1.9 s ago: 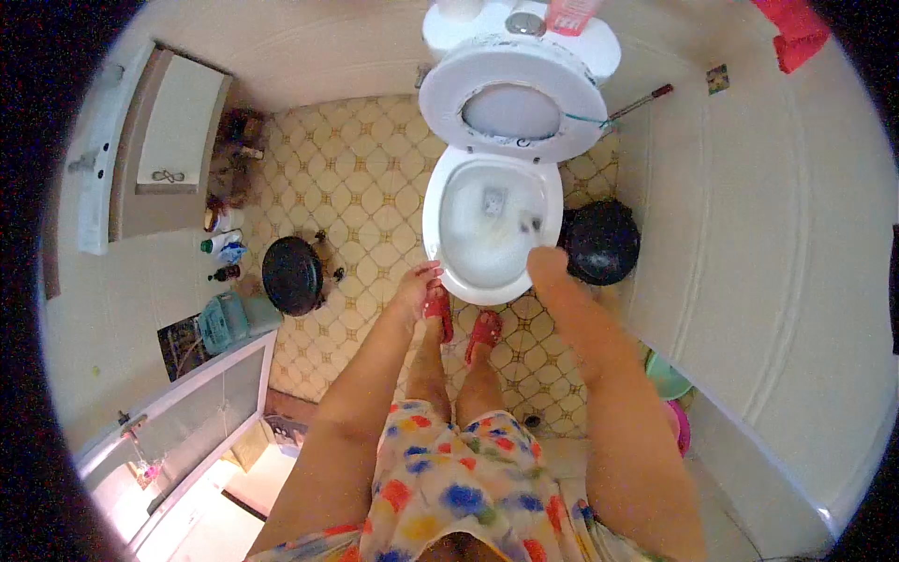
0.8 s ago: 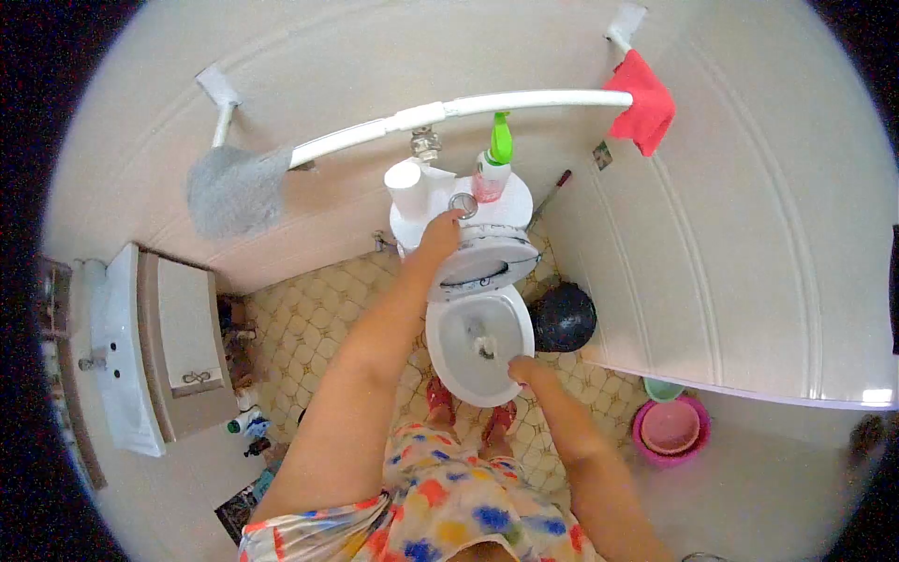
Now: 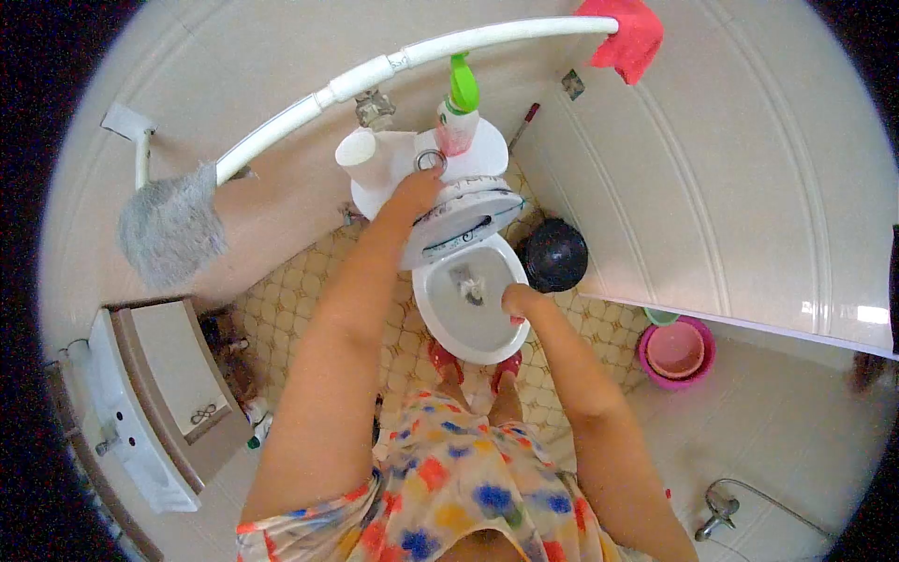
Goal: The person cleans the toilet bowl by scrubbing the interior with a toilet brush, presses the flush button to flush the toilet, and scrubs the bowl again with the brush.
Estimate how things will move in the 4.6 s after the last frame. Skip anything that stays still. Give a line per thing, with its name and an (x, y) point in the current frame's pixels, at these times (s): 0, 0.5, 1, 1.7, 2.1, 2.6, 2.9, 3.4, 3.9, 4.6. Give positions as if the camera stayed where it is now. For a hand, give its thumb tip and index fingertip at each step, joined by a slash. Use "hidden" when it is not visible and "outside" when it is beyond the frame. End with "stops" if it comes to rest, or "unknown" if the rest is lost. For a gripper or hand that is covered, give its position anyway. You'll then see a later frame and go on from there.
white toilet brush: (482, 295) (483, 300) (493, 307) (511, 326) (514, 337) (475, 302) (471, 295) (494, 310) (478, 296) (475, 296)
left hand: (435, 181)/(440, 171) (440, 179)/(439, 174) (439, 178)/(440, 171) (429, 254)/(439, 243) (457, 356)/(459, 349) (451, 359)/(455, 353) (439, 362)/(442, 358) (452, 371)/(455, 364) (432, 392)/(436, 387) (422, 388)/(426, 383)
right hand: (514, 311)/(515, 314) (511, 318)/(515, 323) (515, 319)/(520, 329) (532, 336)/(535, 339) (532, 353)/(532, 356) (486, 317)/(487, 318) (469, 304)/(467, 304) (503, 325)/(501, 323) (484, 320)/(487, 310) (486, 321)/(488, 312)

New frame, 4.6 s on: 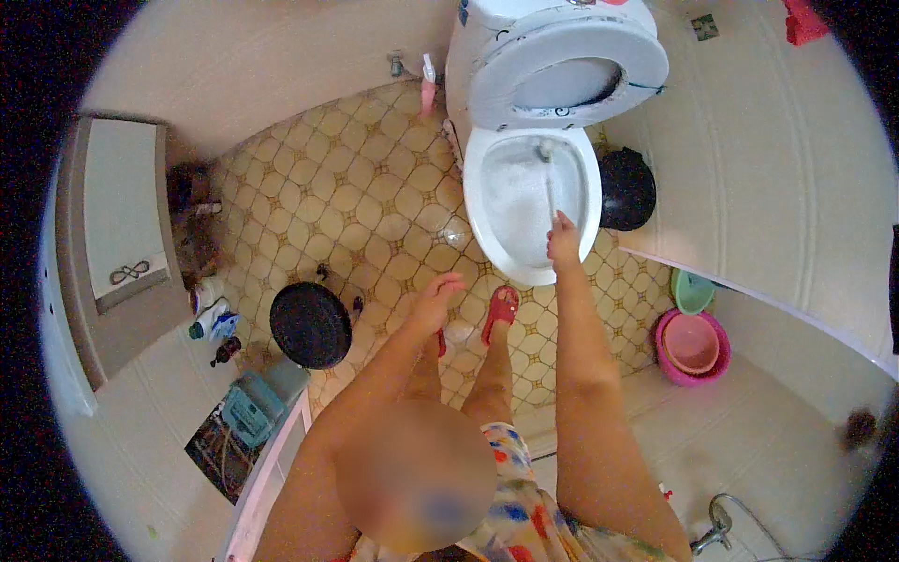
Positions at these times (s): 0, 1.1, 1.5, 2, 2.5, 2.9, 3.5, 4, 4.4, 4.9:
white toilet brush: (549, 185) (552, 216) (557, 235) (548, 225) (543, 187) (524, 184) (515, 187) (538, 266) (576, 257) (528, 261)
left hand: (452, 285)/(457, 281) (429, 291)/(436, 285) (442, 289)/(451, 287) (455, 289)/(467, 289) (447, 293)/(453, 286) (454, 290)/(461, 284) (480, 294)/(488, 289) (527, 293)/(530, 293) (496, 275)/(500, 271) (424, 248)/(435, 249)
right hand: (557, 221)/(558, 213) (546, 238)/(544, 233) (545, 258)/(545, 253) (540, 243)/(540, 241) (531, 202)/(531, 201) (521, 209)/(520, 211) (527, 221)/(526, 204) (568, 278)/(560, 266) (589, 288)/(590, 284) (508, 278)/(512, 274)

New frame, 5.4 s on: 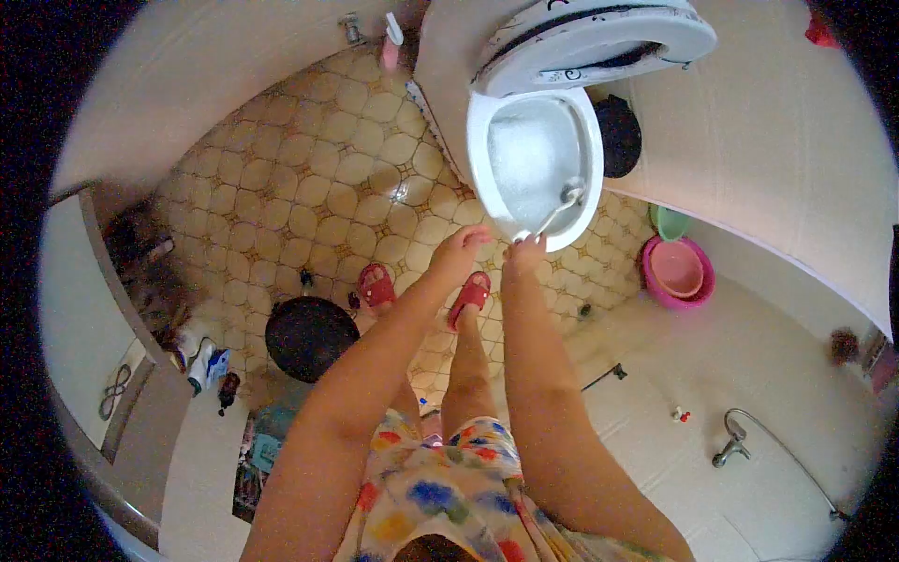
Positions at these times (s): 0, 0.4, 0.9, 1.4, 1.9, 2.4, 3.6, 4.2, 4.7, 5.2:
white toilet brush: (552, 216) (557, 207) (547, 222) (549, 212) (583, 197) (603, 239) (587, 219) (611, 163) (555, 180) (540, 148)
left hand: (480, 236)/(485, 231) (518, 245)/(523, 242) (523, 250)/(526, 249) (527, 234)/(526, 237) (522, 235)/(527, 231) (556, 246)/(544, 244) (605, 231)/(595, 229) (608, 229)/(594, 226) (572, 232)/(562, 227) (557, 233)/(547, 230)
right hand: (532, 234)/(545, 230) (537, 227)/(547, 220) (526, 241)/(535, 233) (526, 231)/(534, 225) (574, 233)/(577, 220) (629, 250)/(620, 246) (622, 229)/(606, 222) (624, 192)/(617, 173) (571, 200)/(563, 199) (543, 159)/(532, 160)

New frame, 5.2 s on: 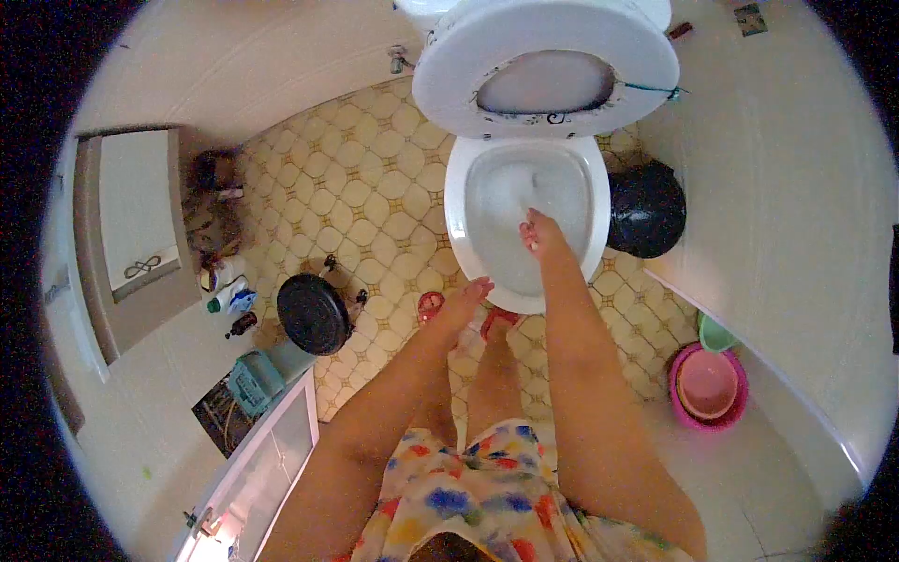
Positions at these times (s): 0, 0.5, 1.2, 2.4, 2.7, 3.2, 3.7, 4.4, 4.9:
white toilet brush: (531, 200) (535, 281) (522, 294) (517, 227) (525, 206) (544, 282) (557, 272) (536, 245) (534, 216)
left hand: (486, 286)/(491, 282) (499, 304)/(504, 298) (487, 310)/(491, 299) (471, 292)/(480, 284) (461, 287)/(470, 284) (497, 304)/(502, 292) (477, 296)/(484, 287) (477, 302)/(479, 290) (463, 284)/(474, 278)
right hand: (529, 211)/(522, 211) (562, 300)/(557, 288) (537, 320)/(537, 306) (522, 255)/(525, 249) (524, 220)/(526, 212) (569, 300)/(568, 285) (567, 298)/(575, 294) (543, 269)/(549, 267) (545, 235)/(543, 236)

